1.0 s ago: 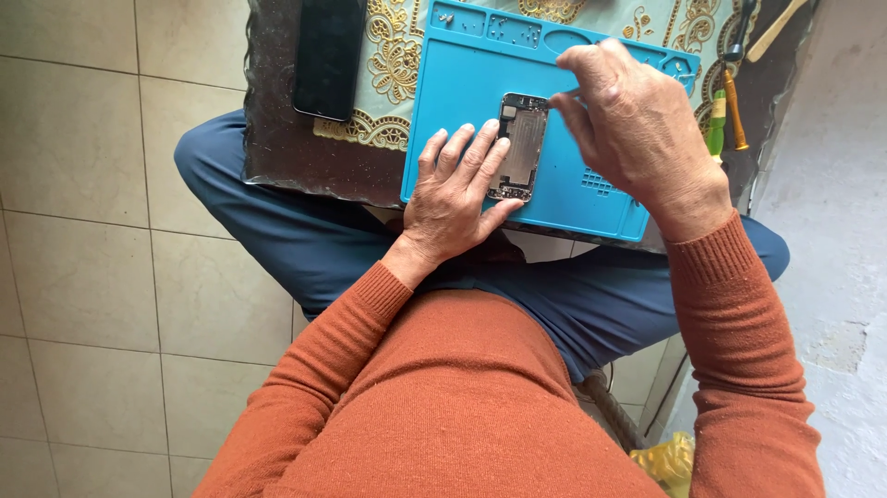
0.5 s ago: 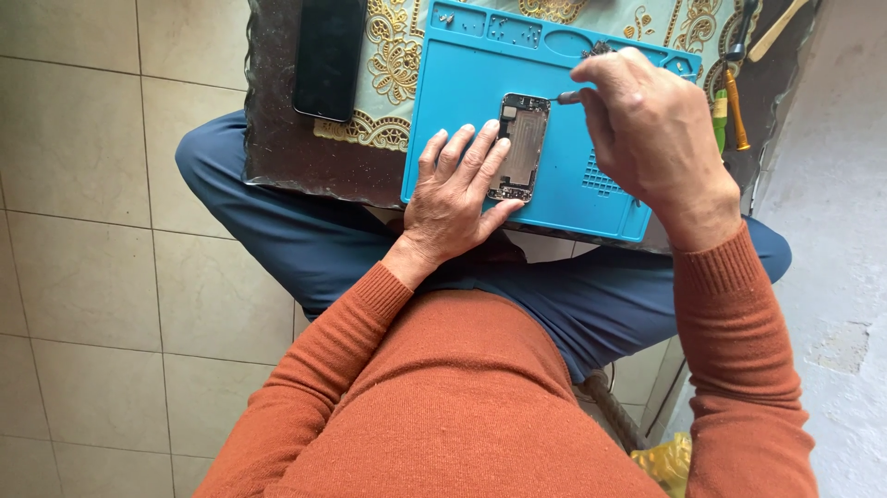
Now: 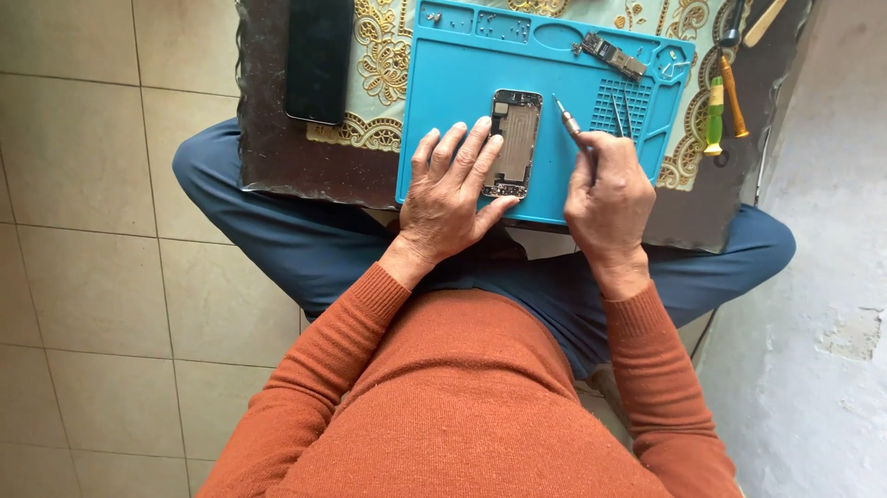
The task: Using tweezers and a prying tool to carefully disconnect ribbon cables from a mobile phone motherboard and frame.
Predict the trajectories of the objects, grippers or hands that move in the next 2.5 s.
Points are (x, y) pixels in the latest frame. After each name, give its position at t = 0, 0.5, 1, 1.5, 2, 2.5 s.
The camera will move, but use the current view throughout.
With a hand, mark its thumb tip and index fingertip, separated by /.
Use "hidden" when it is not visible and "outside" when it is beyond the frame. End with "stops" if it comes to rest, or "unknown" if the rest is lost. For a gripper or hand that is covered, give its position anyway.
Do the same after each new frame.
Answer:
right hand: (581, 152)/(580, 137) (575, 134)/(573, 127) (575, 131)/(571, 126) (576, 131)/(573, 127) (567, 120)/(567, 123) (578, 116)/(580, 118)

